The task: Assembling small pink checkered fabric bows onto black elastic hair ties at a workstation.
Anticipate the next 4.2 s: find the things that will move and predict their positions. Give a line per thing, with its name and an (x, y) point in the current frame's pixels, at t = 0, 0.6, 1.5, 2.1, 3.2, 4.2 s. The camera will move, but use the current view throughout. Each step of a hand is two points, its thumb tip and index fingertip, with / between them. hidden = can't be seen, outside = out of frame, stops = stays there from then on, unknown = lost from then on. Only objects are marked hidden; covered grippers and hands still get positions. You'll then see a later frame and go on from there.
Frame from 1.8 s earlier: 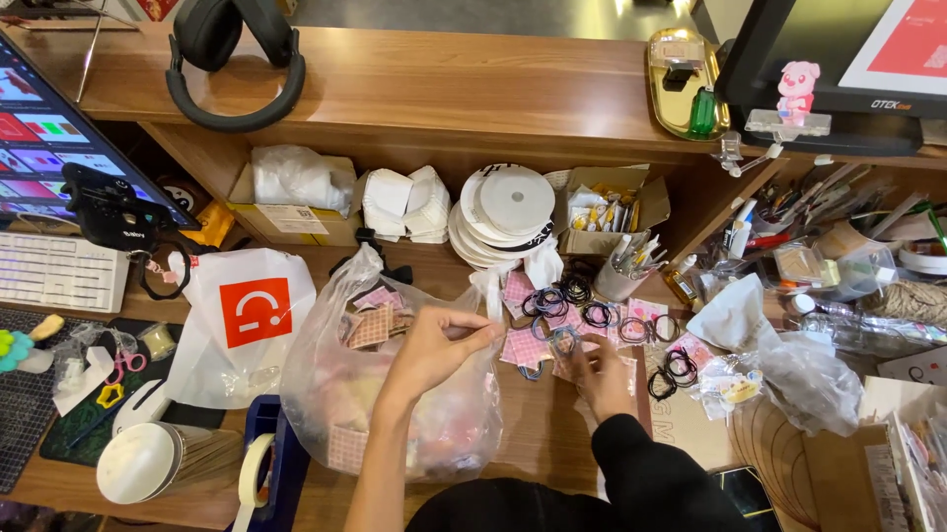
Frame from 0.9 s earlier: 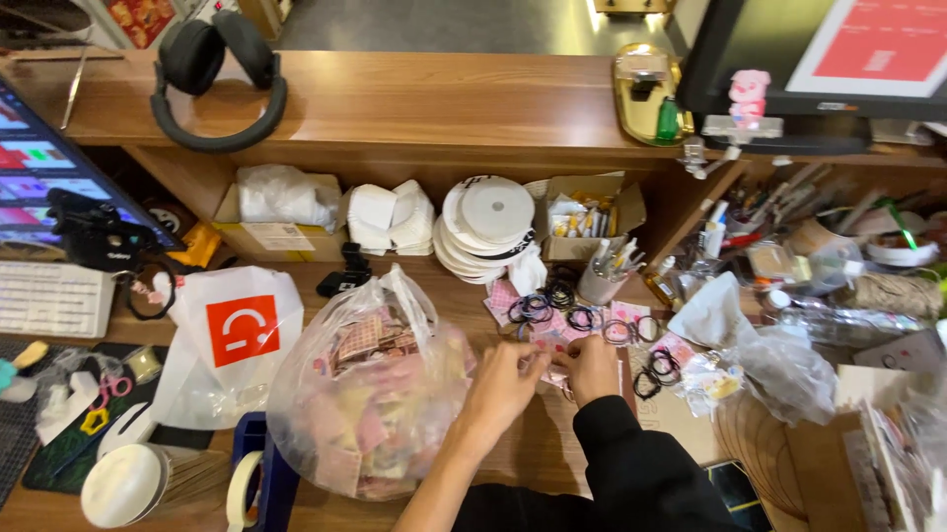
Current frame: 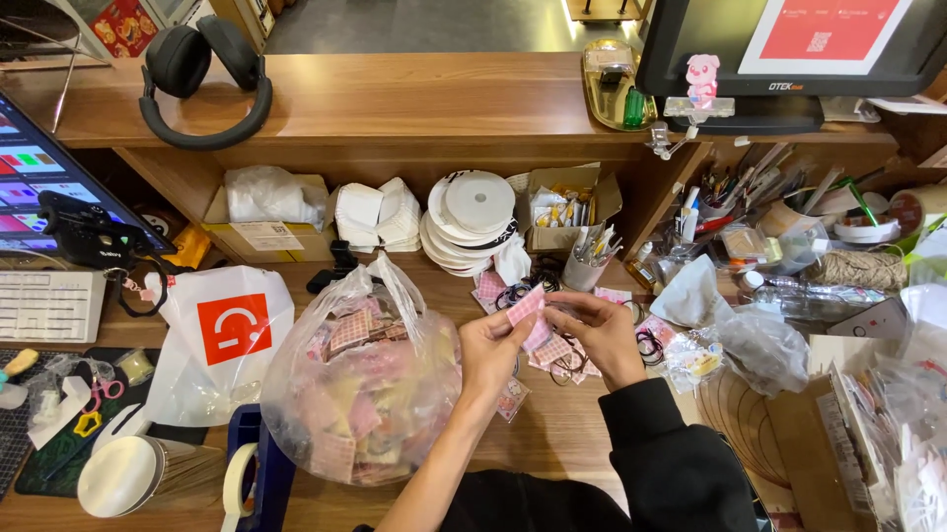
pink checkered packet: (525, 307) (533, 314) (497, 313) (513, 317) stops
brown hair tie: hidden hidden (562, 327) (556, 323) (561, 312) (565, 305)
left hand: (538, 318)/(533, 300) (541, 318)/(542, 301) (518, 313)/(521, 315) (539, 322)/(526, 303) (549, 330)/(530, 307) (561, 327)/(544, 297)
right hand: (541, 315)/(548, 291) (543, 312)/(545, 304) (548, 341)/(550, 302) (546, 305)/(551, 291) (534, 317)/(543, 297) (542, 307)/(549, 302)

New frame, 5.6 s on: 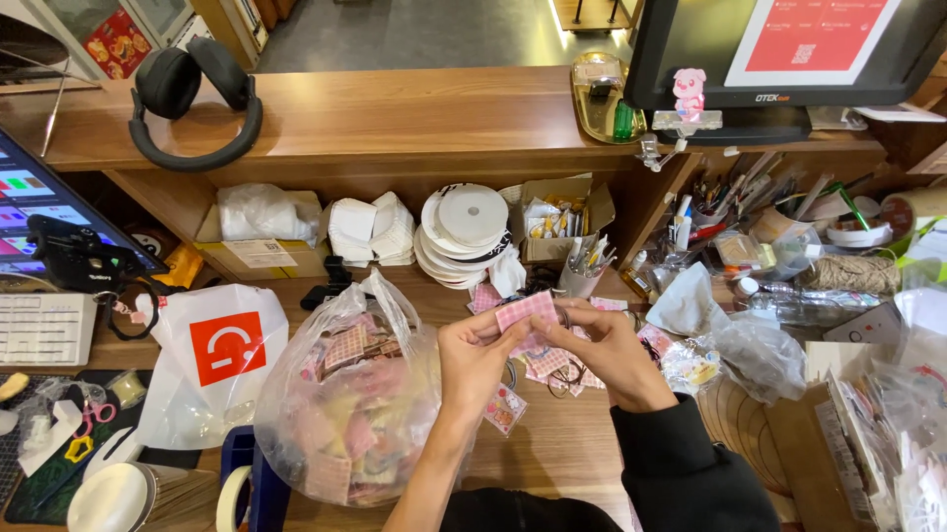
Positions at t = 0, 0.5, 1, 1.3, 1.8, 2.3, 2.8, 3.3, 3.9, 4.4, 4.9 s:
pink checkered packet: (527, 313) (533, 315) (534, 315) (531, 305) (536, 319) (542, 317) (544, 317) (527, 334) hidden hidden hidden
pink checkered packet: (505, 409) (505, 409) (505, 409) (505, 409) (505, 409) (505, 409) (505, 409) (505, 409) (501, 407) (515, 332) (498, 308)
left hand: (535, 318)/(526, 298) (537, 315)/(532, 295) (529, 300)/(524, 286) (526, 298)/(525, 291) (531, 312)/(529, 300) (544, 318)/(539, 299) (541, 307)/(538, 297) (542, 314)/(534, 307) (347, 335)/(347, 311) (407, 341)/(417, 339) (507, 314)/(519, 305)
right hand: (534, 329)/(531, 319) (530, 339)/(526, 322) (520, 356)/(514, 326) (548, 307)/(561, 273) (591, 283)/(587, 280) (573, 299)/(571, 293) (568, 298)/(572, 291) (543, 320)/(546, 315) (505, 412)/(522, 396) (521, 348)/(527, 347) (525, 331)/(510, 313)

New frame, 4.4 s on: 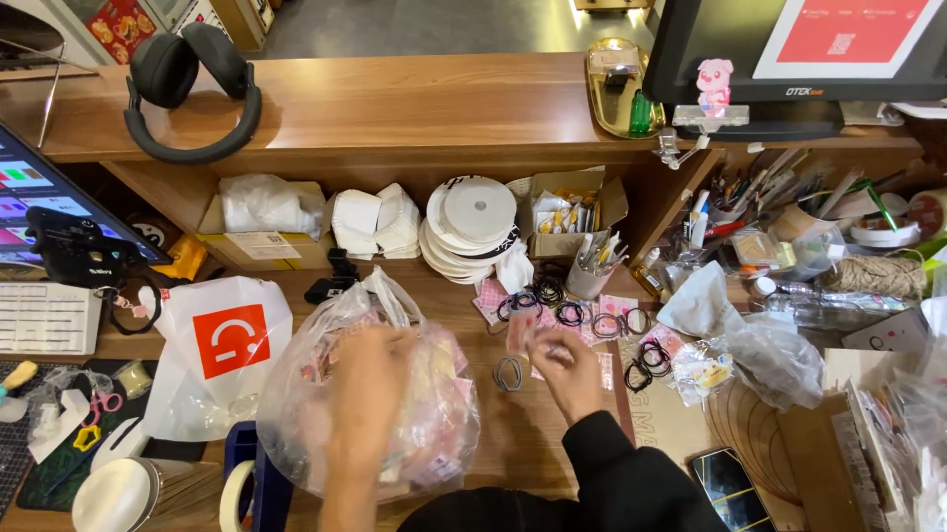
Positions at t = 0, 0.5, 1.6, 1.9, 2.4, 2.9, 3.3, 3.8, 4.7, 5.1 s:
pink checkered packet: (522, 331) (505, 312) (534, 351) (539, 362) (503, 342) (492, 335) (500, 317) (524, 310) (537, 323) (544, 319)
brown hair tie: (576, 376) (576, 376) (576, 376) (576, 376) (576, 376) (585, 383) (594, 290) (577, 287) (591, 285) (593, 294)
left hand: (412, 342)/(422, 339) (515, 318)/(528, 308) (535, 365)/(528, 386) (527, 371)/(532, 384) (535, 341)/(536, 320) (519, 330)/(519, 320) (522, 311)/(515, 300) (562, 301)/(552, 279) (585, 325)/(564, 284) (593, 334)/(572, 293)
right hand: (529, 348)/(535, 347) (533, 337)/(518, 319) (548, 351)/(540, 340) (556, 339)/(551, 331) (555, 345)/(549, 333) (605, 387)/(600, 377) (594, 298)/(613, 284) (561, 294)/(577, 279) (573, 319)/(577, 301) (571, 316)/(580, 299)

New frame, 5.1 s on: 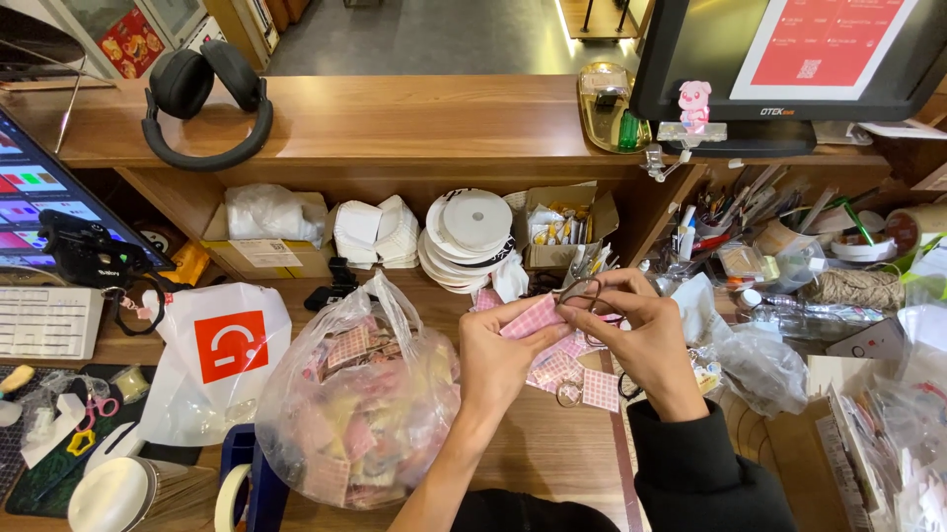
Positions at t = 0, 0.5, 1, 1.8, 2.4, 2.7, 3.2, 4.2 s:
pink checkered packet: (534, 318) (534, 317) (541, 308) (576, 301) (579, 294) (580, 291) (555, 287) (562, 312)
left hand: (581, 333)/(561, 294) (579, 336)/(556, 290) (579, 335)/(559, 301) (587, 331)/(571, 293) (550, 300)/(540, 283) (564, 298)/(554, 284) (538, 294)/(529, 285) (569, 313)/(553, 289)
right hand: (561, 316)/(569, 300) (557, 318)/(559, 313) (557, 297)/(555, 303) (565, 307)/(558, 299) (551, 315)/(544, 308) (567, 310)/(555, 297) (572, 305)/(584, 271) (588, 291)/(590, 288)

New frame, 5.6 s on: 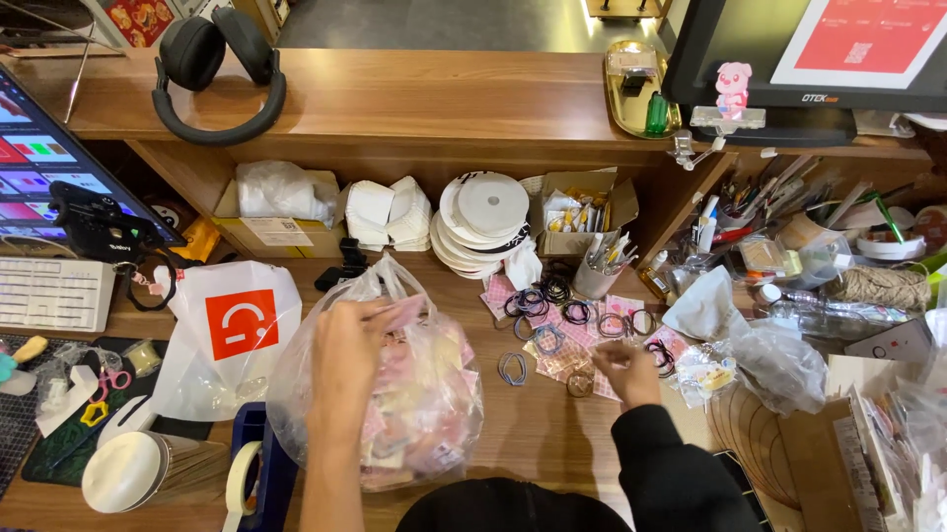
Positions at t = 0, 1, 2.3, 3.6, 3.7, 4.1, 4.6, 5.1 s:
pink checkered packet: (400, 313) (371, 313) stops
pink checkered packet: (607, 383) hidden (531, 330) (544, 313) (544, 314) (533, 325) (517, 311) (532, 319)
light brown hair tie: (580, 384) (578, 391) hidden hidden hidden (617, 323) (598, 346) (603, 342)
black hair tie: hidden (599, 385) (552, 363) (569, 393) stops
left hand: (420, 312)/(421, 307) (524, 349)/(522, 333) (528, 333)/(528, 333) (553, 318)/(558, 304) (551, 322)/(558, 306) (539, 332)/(548, 316) (532, 324)/(537, 315) (554, 329)/(555, 314)
right hand: (587, 359)/(596, 350) (592, 393)/(592, 374) (545, 347)/(539, 340) (553, 316)/(553, 304) (558, 315)/(557, 302) (569, 312)/(572, 301) (563, 324)/(557, 312) (545, 318)/(554, 291)

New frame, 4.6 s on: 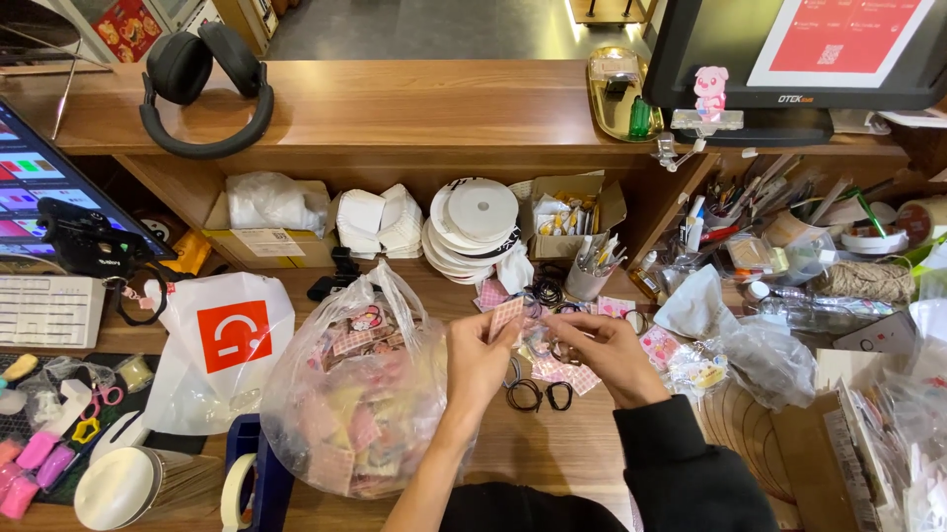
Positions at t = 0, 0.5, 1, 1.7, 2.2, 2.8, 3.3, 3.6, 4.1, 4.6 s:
pink checkered packet: (506, 316) (520, 323) (524, 320) (532, 324) (526, 323) (546, 302) (542, 302) (553, 295) (550, 292) (542, 288)
light brown hair tie: (567, 349) (561, 341) (560, 340) (584, 318) (568, 317) (584, 298) (577, 305) hidden hidden hidden
left hand: (521, 328)/(526, 320) (543, 333)/(543, 318) (544, 335)/(535, 296) (569, 338)/(546, 294) (574, 334)/(562, 306) (555, 307)/(549, 291) (557, 304)/(548, 290) (550, 296)/(544, 290) (547, 298)/(538, 287) (536, 302)/(528, 293)
right hand: (552, 327)/(546, 316) (533, 322)/(542, 296) (534, 319)/(549, 310) (551, 315)/(556, 300) (540, 329)/(539, 318) (565, 304)/(576, 297) (545, 304)/(543, 306) (560, 302)/(550, 301) (552, 307)/(545, 305) (563, 305)/(569, 287)

